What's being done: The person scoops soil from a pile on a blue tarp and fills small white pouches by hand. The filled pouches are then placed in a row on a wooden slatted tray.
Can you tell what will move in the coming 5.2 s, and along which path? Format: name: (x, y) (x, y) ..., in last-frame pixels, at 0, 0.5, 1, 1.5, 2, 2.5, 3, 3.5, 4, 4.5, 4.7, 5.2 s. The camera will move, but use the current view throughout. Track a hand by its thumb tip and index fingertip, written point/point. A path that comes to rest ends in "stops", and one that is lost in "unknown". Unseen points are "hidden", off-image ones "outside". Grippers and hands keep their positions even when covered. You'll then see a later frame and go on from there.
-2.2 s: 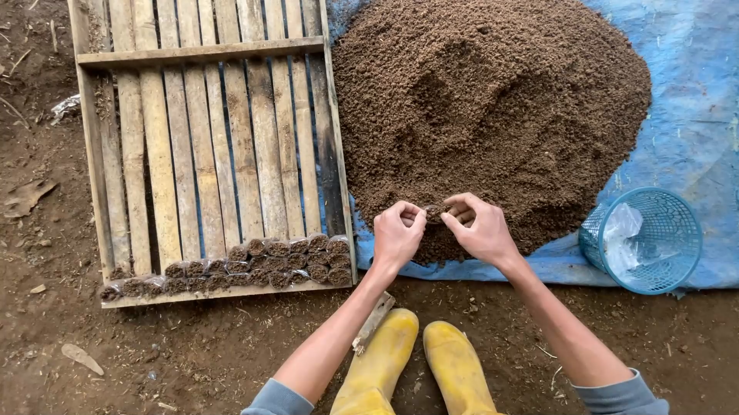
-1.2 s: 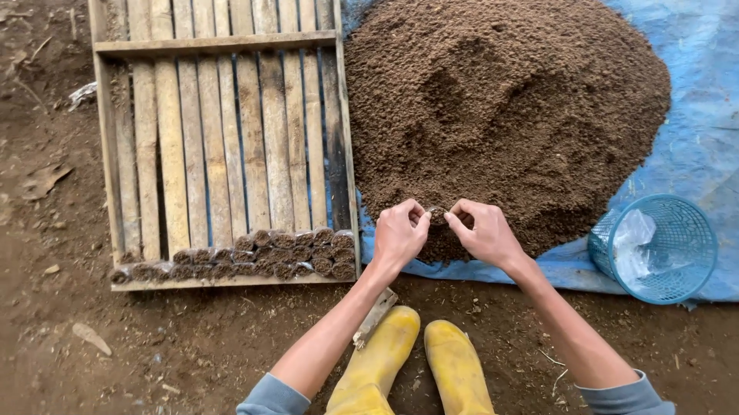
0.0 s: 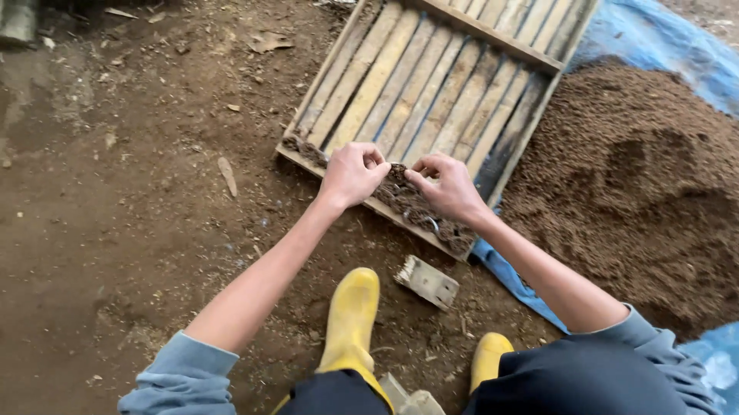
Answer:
small soil-filled plastic pouch: (397, 174) (337, 140) (329, 137) stops
left hand: (383, 167)/(384, 170) (330, 133)/(327, 137) (324, 135)/(322, 138) (318, 141)/(315, 143) (308, 134)/(321, 133) (312, 133)/(324, 128) (311, 136)/(326, 141) (317, 135)/(329, 141) (306, 134)/(320, 133) (286, 128)/(304, 115) (287, 127)/(307, 115) (293, 128)/(316, 119)
right hand: (406, 174)/(411, 176) (345, 141)/(349, 144) (335, 139)/(337, 143) (332, 136)/(331, 131) (339, 138)/(330, 136) (332, 139)/(331, 137) (338, 140)/(338, 153) (339, 136)/(340, 153) (332, 133)/(330, 144) (336, 131)/(329, 132) (336, 127)/(325, 130) (341, 121)/(326, 126)

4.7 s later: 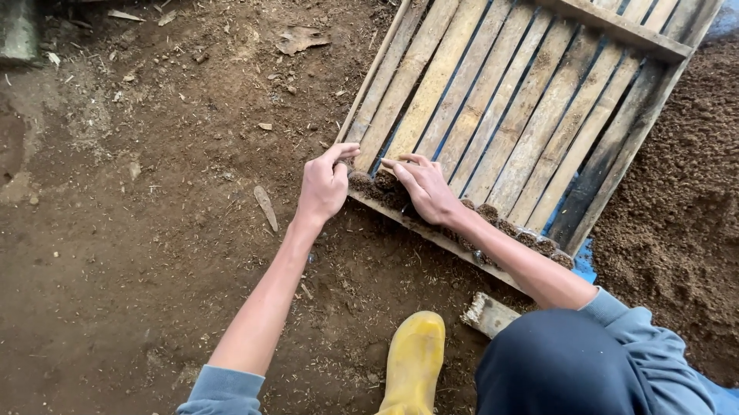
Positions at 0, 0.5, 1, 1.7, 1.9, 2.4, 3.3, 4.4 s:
small soil-filled plastic pouch: (385, 182) (386, 181) (387, 182) (386, 182) (388, 180) (403, 187) (390, 180) (388, 179)
left hand: (339, 168)/(361, 150) (348, 173)/(375, 157) (382, 172)/(393, 172) (387, 178)/(389, 170) (401, 185)/(400, 171) (413, 190)/(413, 171) (402, 174)/(402, 160) (388, 179)/(404, 179)
right hand: (400, 167)/(382, 164) (408, 161)/(385, 162) (423, 151)/(401, 156) (513, 183)/(492, 185) (550, 204)/(533, 203) (650, 244)/(642, 233) (725, 253)/(728, 245) (399, 190)/(390, 185)

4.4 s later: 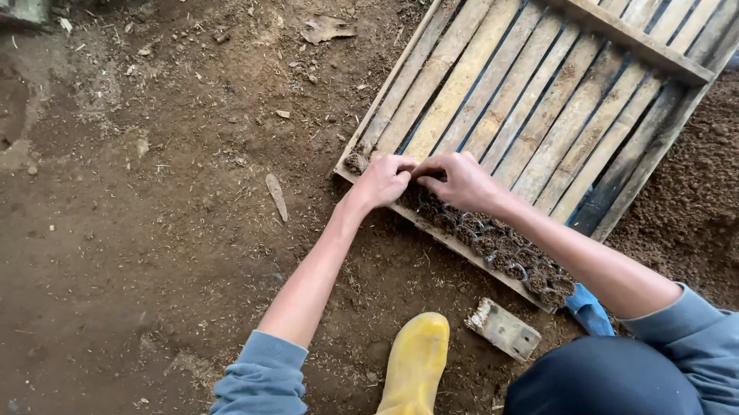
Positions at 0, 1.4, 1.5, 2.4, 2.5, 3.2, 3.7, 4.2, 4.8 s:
small soil-filled plastic pouch: (408, 176) (412, 182) (412, 182) (422, 186) (424, 186) (409, 180) (413, 183) stops
left hand: (409, 176)/(424, 178) (410, 194)/(426, 177) (415, 194)/(427, 175) (434, 206)/(430, 180) (434, 204)/(433, 182) (415, 185)/(427, 177) (424, 196)/(428, 178) stops
right hand: (422, 188)/(412, 183) (448, 178)/(437, 175) (449, 178)/(438, 174) (465, 179)/(453, 174) (469, 182)/(455, 176) (436, 187)/(421, 178) (446, 191)/(438, 182) (499, 199)/(491, 190) (512, 203)/(505, 193)

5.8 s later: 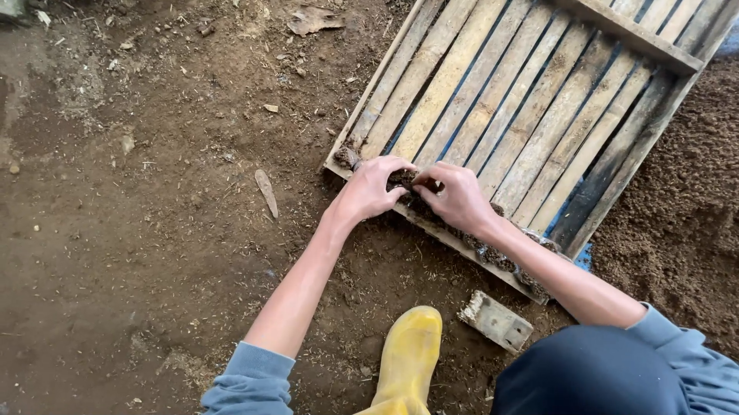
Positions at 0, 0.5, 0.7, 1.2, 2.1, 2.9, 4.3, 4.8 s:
small soil-filled plastic pouch: (402, 179) (404, 180) (405, 180) (407, 180) (410, 181) (441, 191) (441, 191) hidden
left hand: (402, 193)/(414, 171) (402, 194)/(413, 171) (402, 197)/(414, 170) (411, 201)/(414, 169) (425, 208)/(413, 165) (454, 235)/(438, 172) (508, 301)/(512, 296) (692, 364)/(702, 359)
right hand: (419, 190)/(417, 184) (422, 182)/(421, 172) (425, 176)/(424, 165) (424, 174)/(423, 165) (448, 177)/(450, 161) (556, 243)/(552, 233) (706, 302)/(695, 291) outside

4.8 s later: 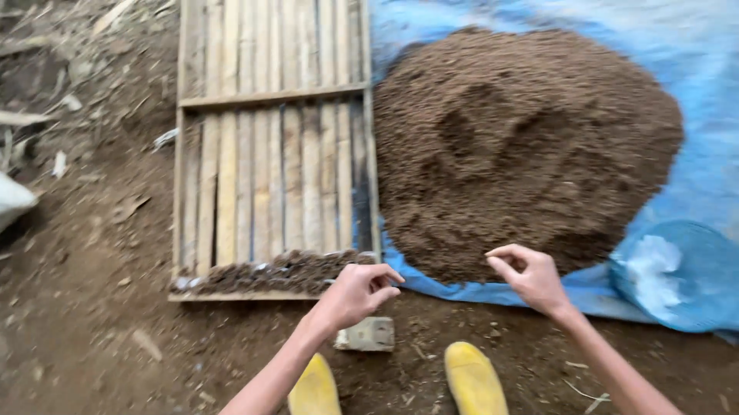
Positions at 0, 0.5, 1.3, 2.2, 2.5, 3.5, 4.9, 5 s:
small translucent white plastic pouch: hidden hidden (651, 247) (568, 206) (470, 204) (492, 217) (510, 242) (508, 248)
small translucent white plastic pouch: hidden hidden (653, 251) (566, 229) (475, 195) (589, 216) hidden hidden
left hand: (394, 293)/(402, 285) (481, 260)/(472, 264) (631, 251)/(618, 239) (553, 217)/(549, 234) (468, 209)/(469, 223) (484, 211)/(482, 222) (509, 244)/(499, 232) (509, 248)/(496, 230)
right hand: (490, 262)/(488, 255) (657, 259)/(660, 254) (658, 254)/(660, 247) (578, 219)/(576, 224) (477, 205)/(478, 207) (600, 220)/(603, 221) (519, 231)/(502, 244) (521, 234)/(503, 244)

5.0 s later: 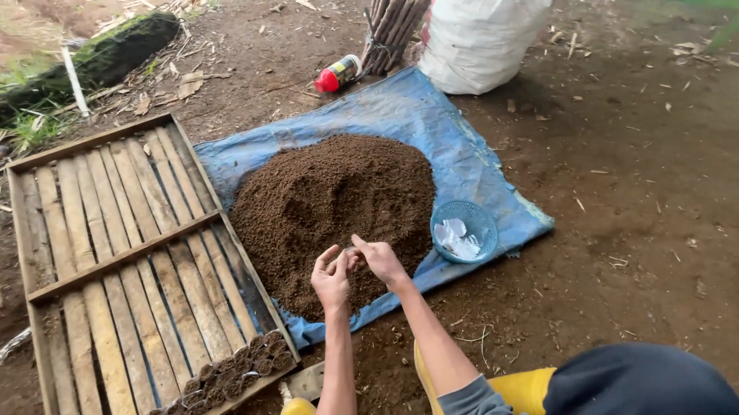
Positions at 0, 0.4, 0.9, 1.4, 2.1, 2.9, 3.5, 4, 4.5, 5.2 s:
small translucent white plastic pouch: (349, 252) (341, 267) (324, 272) (319, 266) (322, 275) (338, 281) (335, 279) (321, 260) (318, 254) (320, 247)
left hand: (348, 252)/(338, 247) (334, 263)/(322, 261) (319, 267)/(301, 262) (321, 267)/(302, 257) (320, 274)/(309, 264) (336, 277)/(332, 275) (332, 275)/(329, 277) (322, 260)/(320, 263) (322, 258)/(322, 257) (312, 256)/(313, 256)
right hand: (348, 239)/(348, 254) (338, 250)/(337, 254) (326, 261)/(325, 258) (316, 266)/(317, 263) (318, 269)/(318, 268) (322, 275)/(328, 276) (328, 269)/(326, 268) (319, 275)/(319, 268) (320, 261)/(317, 258) (331, 246)/(332, 240)

